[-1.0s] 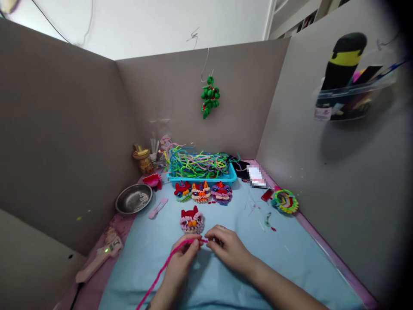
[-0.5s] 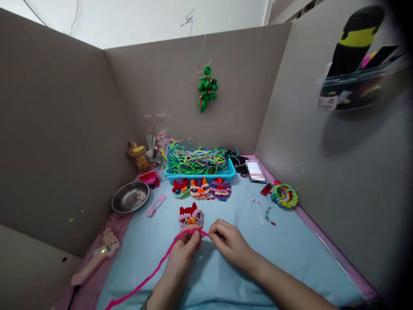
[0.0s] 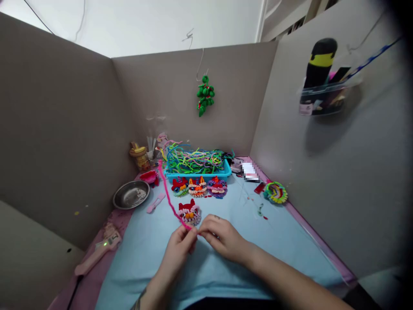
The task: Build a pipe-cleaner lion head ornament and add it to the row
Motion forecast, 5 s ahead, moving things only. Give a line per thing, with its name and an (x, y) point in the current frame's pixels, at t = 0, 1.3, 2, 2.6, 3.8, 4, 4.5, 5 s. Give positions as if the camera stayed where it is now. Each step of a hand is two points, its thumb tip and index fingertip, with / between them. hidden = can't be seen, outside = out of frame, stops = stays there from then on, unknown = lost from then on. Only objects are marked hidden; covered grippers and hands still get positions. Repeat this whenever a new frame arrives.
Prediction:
hot pink pipe cleaner: (173, 208) (210, 204) (217, 245) (221, 237) (220, 214) (213, 210) (211, 203) (218, 207)
left hand: (198, 229)/(196, 237) (196, 226)/(195, 234) (187, 221)/(189, 224) (188, 222)/(187, 225) (194, 228)/(193, 231) (192, 229)/(192, 235) (192, 229)/(191, 235) (191, 229)/(188, 235)
right hand: (205, 235)/(198, 238) (195, 215)/(196, 217) (189, 228)/(192, 229) (190, 226)/(194, 226) (193, 220)/(195, 221) (193, 221)/(195, 222) (192, 225)/(194, 221) (193, 222)/(192, 218)

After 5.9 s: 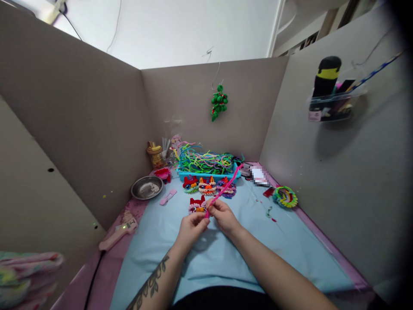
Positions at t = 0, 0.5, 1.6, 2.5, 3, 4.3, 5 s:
hot pink pipe cleaner: (222, 191) (219, 197) (220, 197) (198, 194) (204, 217) (210, 190) (228, 209)
left hand: (209, 219)/(209, 219) (204, 213)/(206, 218) (203, 216)/(202, 222) (201, 216)/(201, 223) (204, 217)/(202, 225) (207, 193)/(207, 196) (208, 185)/(206, 189)
right hand: (209, 206)/(209, 209) (207, 206)/(206, 209) (204, 213)/(203, 213) (205, 215)/(203, 213) (208, 214)/(203, 216) (214, 193)/(210, 193) (214, 189)/(210, 185)

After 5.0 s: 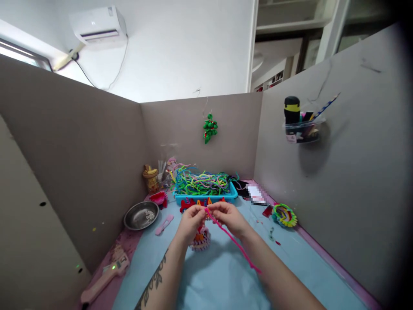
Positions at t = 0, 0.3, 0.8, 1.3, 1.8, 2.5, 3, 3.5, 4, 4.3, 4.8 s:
hot pink pipe cleaner: (229, 235) (226, 255) (204, 262) (196, 253) (197, 247) (190, 228) (193, 212) (199, 210) (210, 222) (205, 216) (211, 224)
left hand: (206, 210)/(205, 214) (208, 217)/(206, 221) (210, 222)/(207, 223) (212, 223)/(206, 224) (213, 227)/(208, 230) (211, 222)/(212, 222) (207, 217)/(202, 214) (209, 216)/(207, 216) (210, 222)/(209, 227) stops
right hand: (213, 213)/(209, 209) (210, 219)/(207, 215) (212, 224)/(212, 222) (213, 219)/(215, 221) (212, 218)/(215, 223) (212, 216)/(212, 221) (212, 219)/(212, 222) (218, 214)/(218, 218) (210, 224)/(205, 219) (212, 223)/(211, 223) (211, 226)/(210, 224)

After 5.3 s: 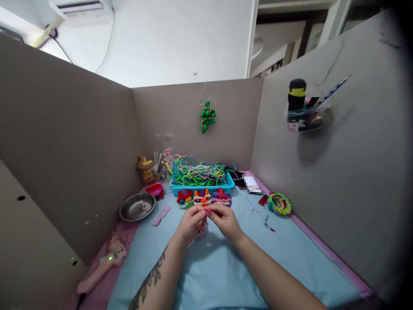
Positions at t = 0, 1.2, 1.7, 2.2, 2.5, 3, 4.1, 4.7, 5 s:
hot pink pipe cleaner: (208, 212) (205, 206) (214, 218) (211, 240) (200, 236) (192, 222) (189, 205) (190, 206) (197, 205)
right hand: (207, 213)/(204, 210) (209, 209)/(208, 209) (210, 209)/(208, 207) (211, 216)/(209, 215) (209, 212)/(210, 213) (210, 206)/(211, 211) (209, 209)/(208, 205) (209, 206)/(215, 216) (209, 210)/(214, 217)

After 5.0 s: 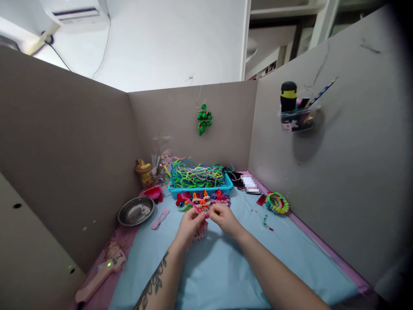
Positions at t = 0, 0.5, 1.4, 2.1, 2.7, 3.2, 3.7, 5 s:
hot pink pipe cleaner: (196, 208) (199, 212) (196, 201) (189, 203) (194, 197) (197, 196) (190, 199) (194, 200)
right hand: (208, 212)/(213, 218) (207, 216)/(211, 223) (208, 214)/(210, 219) (206, 210)/(207, 213) (207, 211)/(209, 211) (210, 210)/(210, 213) (207, 206)/(207, 211) (211, 215)/(208, 205)

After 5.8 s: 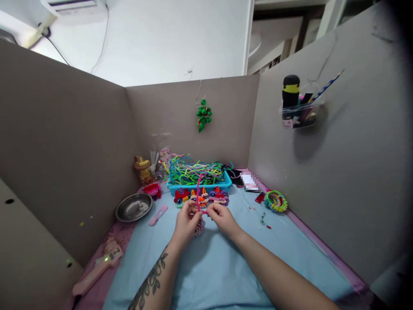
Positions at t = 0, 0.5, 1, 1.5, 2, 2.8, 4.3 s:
hot pink pipe cleaner: (197, 197) (198, 197) (198, 197) (196, 203) (198, 206) (196, 202) (193, 204)
left hand: (202, 212)/(198, 206) (202, 213)/(202, 211) (201, 212)/(201, 219) (202, 213)/(200, 222) (203, 217)/(202, 225) (202, 215)/(199, 222) (204, 212)/(204, 223)

